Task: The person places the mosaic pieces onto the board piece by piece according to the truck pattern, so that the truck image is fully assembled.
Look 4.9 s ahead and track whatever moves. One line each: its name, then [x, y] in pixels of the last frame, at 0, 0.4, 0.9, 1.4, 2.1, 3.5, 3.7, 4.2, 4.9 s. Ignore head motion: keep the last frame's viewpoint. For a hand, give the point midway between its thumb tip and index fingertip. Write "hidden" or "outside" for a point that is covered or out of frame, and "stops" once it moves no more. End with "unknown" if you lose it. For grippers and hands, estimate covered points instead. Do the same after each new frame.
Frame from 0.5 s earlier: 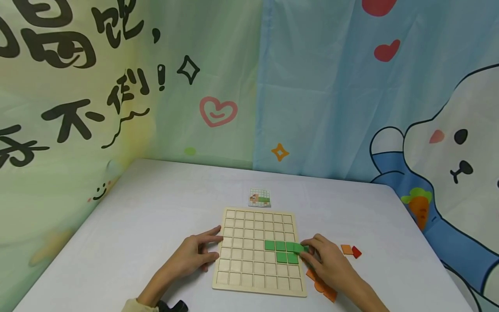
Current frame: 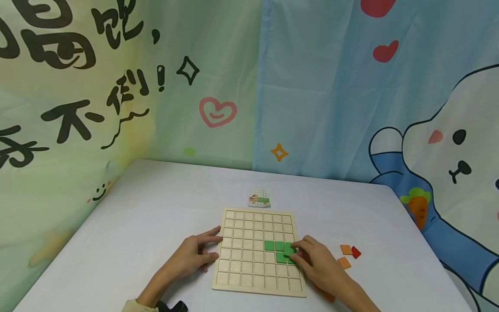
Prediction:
green square tile: [289, 251] [281, 254] [275, 255] [271, 256] stops
right hand: [294, 250] [287, 252] [280, 253] [276, 253] [275, 254] [313, 245] stops

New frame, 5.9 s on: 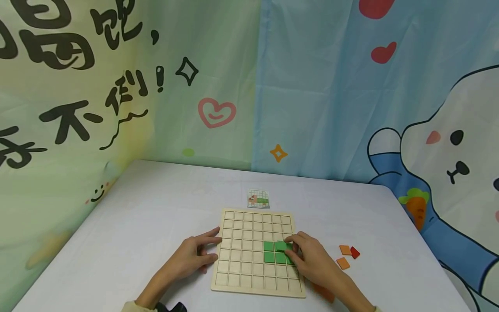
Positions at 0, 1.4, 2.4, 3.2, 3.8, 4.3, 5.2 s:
green square tile: [281, 246] [261, 246] stops
right hand: [288, 245] [269, 243] [266, 244] [308, 252] [318, 264] [320, 267] [320, 260]

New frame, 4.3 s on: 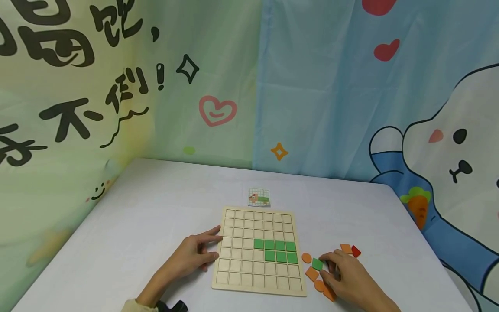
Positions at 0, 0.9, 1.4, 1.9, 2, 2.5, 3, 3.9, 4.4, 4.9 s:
green square tile: [317, 264] [316, 259] [313, 254] [291, 255] [283, 255] [266, 254] [261, 254] stops
right hand: [321, 266] [322, 259] [318, 254] [297, 253] [290, 254] [274, 251] [268, 252] [266, 252] [286, 253] [324, 246]

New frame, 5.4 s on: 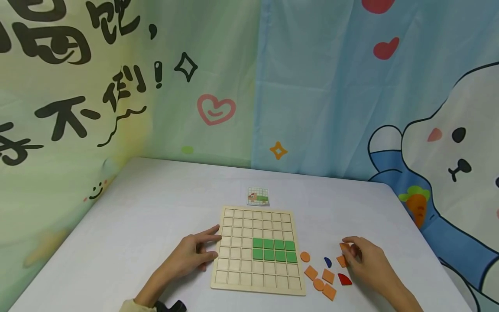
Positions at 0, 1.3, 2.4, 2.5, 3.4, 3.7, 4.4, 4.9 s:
orange square tile: hidden [342, 248] [325, 248] [321, 248] [289, 250] [278, 250] [252, 252] [247, 253]
right hand: [346, 245] [346, 247] [328, 249] [324, 249] [295, 247] [283, 249] [258, 251] [253, 252]

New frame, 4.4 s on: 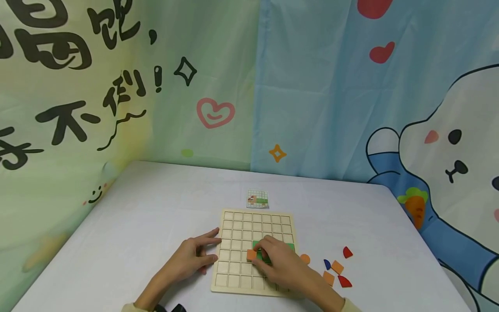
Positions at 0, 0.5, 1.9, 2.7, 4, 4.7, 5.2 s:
orange square tile: hidden hidden hidden [313, 271] [298, 267] [247, 256] [237, 255]
right hand: [258, 254] [253, 255] [270, 250] [310, 267] [302, 266] [255, 254] [244, 254]

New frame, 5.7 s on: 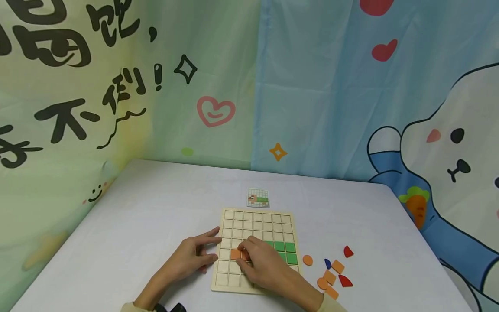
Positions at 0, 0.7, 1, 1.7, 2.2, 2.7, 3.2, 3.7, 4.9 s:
orange square tile: [338, 267] [338, 267] [338, 267] hidden hidden [338, 266] [338, 266] [338, 262] [288, 256]
right hand: [244, 253] [250, 249] [262, 250] [308, 255] [335, 259] [341, 267] [342, 268] [342, 261] [293, 254]

